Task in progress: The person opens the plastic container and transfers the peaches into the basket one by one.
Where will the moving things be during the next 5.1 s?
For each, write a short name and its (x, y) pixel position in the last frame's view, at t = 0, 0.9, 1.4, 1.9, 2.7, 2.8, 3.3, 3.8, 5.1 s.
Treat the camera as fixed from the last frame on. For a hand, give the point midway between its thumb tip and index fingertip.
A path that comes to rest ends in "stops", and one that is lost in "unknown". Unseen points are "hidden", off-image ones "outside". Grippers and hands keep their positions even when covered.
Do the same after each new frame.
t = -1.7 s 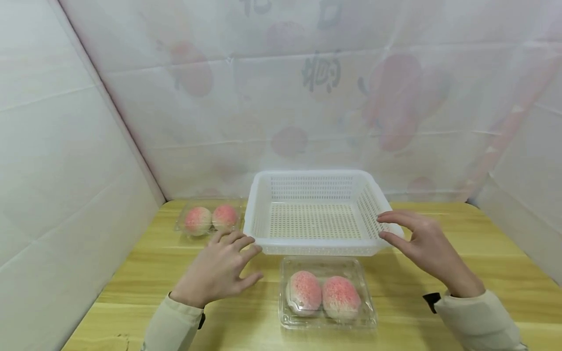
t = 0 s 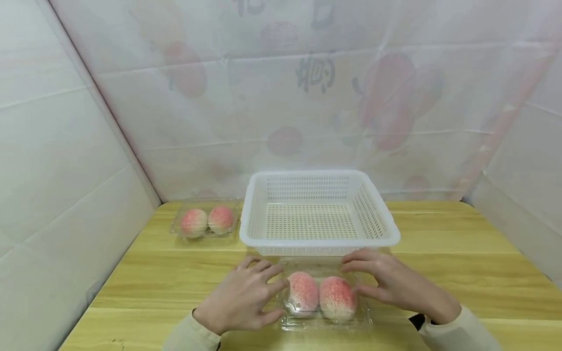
left hand: (295, 302) (299, 307) (304, 307) (308, 311) (314, 311) (313, 312) (317, 311) (317, 307) (322, 297)
right hand: (355, 285) (350, 310) (352, 310) (353, 315) (350, 317) (348, 316) (351, 310) (349, 308) (338, 299)

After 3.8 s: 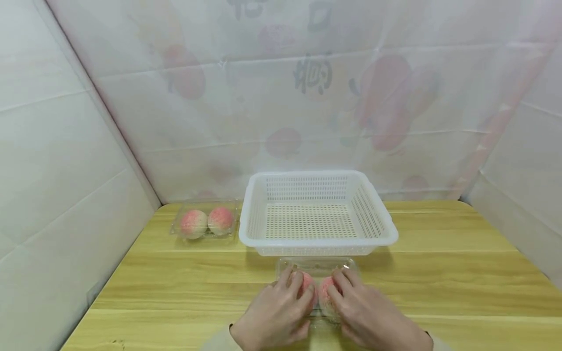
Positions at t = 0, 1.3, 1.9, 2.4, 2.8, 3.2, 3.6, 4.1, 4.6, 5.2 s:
left hand: (317, 306) (322, 296) (324, 300) (325, 301) (330, 310) (331, 320) (328, 314) (330, 326) (330, 318) (320, 294)
right hand: (349, 307) (337, 298) (337, 297) (337, 294) (336, 292) (335, 291) (334, 293) (336, 292) (343, 295) (343, 285)

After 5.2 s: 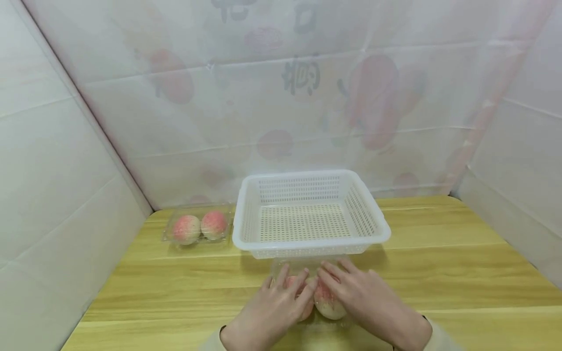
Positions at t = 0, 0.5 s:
left hand: (316, 294) (313, 281)
right hand: (339, 284) (338, 272)

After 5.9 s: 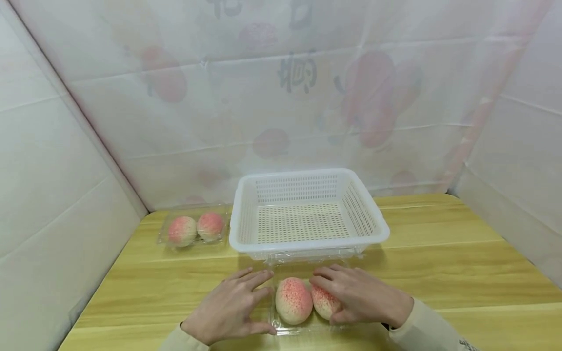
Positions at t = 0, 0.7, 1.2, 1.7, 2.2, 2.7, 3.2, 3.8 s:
right hand: (330, 301) (332, 302) (331, 299) (333, 296) (336, 295) (339, 294) (342, 292) (346, 291)

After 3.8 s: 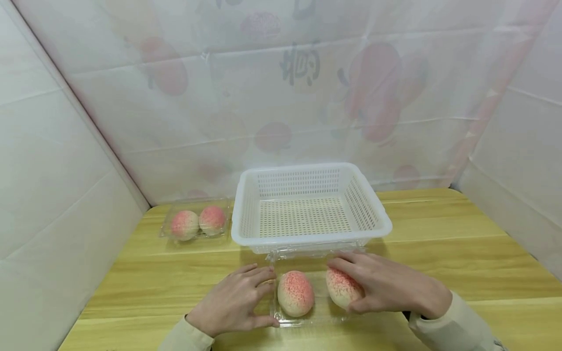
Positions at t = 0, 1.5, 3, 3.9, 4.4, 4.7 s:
right hand: (347, 286) (365, 294) (386, 279) (385, 260) (384, 251) (382, 247)

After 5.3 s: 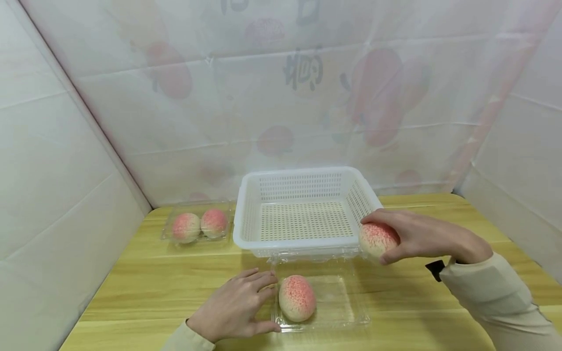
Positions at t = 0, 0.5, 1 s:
right hand: (380, 244) (376, 235) (372, 228)

